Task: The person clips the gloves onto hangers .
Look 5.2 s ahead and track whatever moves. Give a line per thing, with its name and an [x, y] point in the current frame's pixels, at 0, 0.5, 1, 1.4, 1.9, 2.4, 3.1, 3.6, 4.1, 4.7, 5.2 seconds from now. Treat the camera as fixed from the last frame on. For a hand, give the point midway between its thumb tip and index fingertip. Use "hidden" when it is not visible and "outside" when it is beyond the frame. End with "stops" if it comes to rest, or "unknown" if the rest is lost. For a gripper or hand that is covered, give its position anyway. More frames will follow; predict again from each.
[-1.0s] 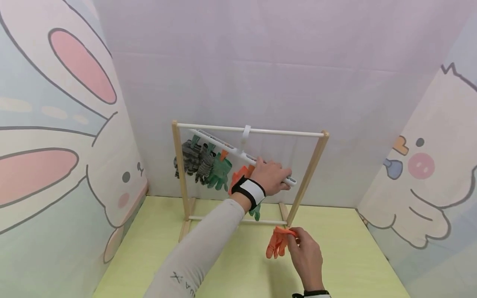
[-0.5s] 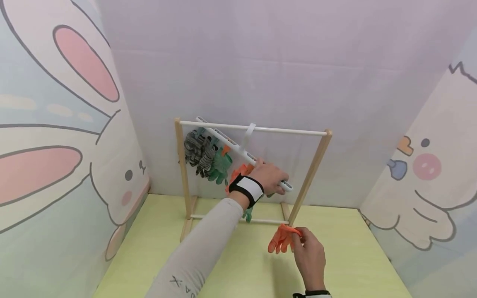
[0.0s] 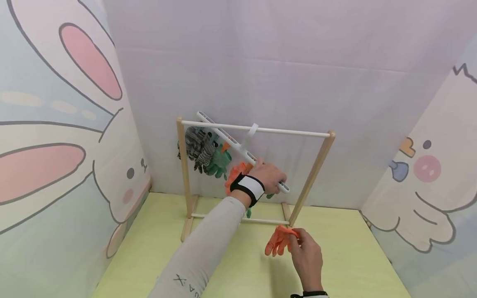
orange glove: [279, 240] [276, 240] [270, 234] [266, 231] [257, 228] [252, 222] [257, 220] [253, 220] stops
left hand: [281, 189] [276, 189] [276, 191] [276, 193] [275, 193] [274, 195] stops
right hand: [293, 231] [290, 232] [283, 226] [278, 221] [268, 217] [263, 211] [267, 209] stops

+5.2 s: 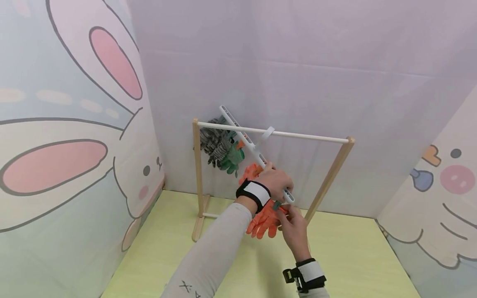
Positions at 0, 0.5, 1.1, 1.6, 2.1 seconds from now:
orange glove: [265, 220] [265, 220] [266, 221] [273, 223] [310, 213]
white clip hanger with gloves: [255, 151] [255, 152] [255, 151] [254, 152] [266, 158]
right hand: [280, 209] [280, 210] [281, 212] [286, 223] unknown

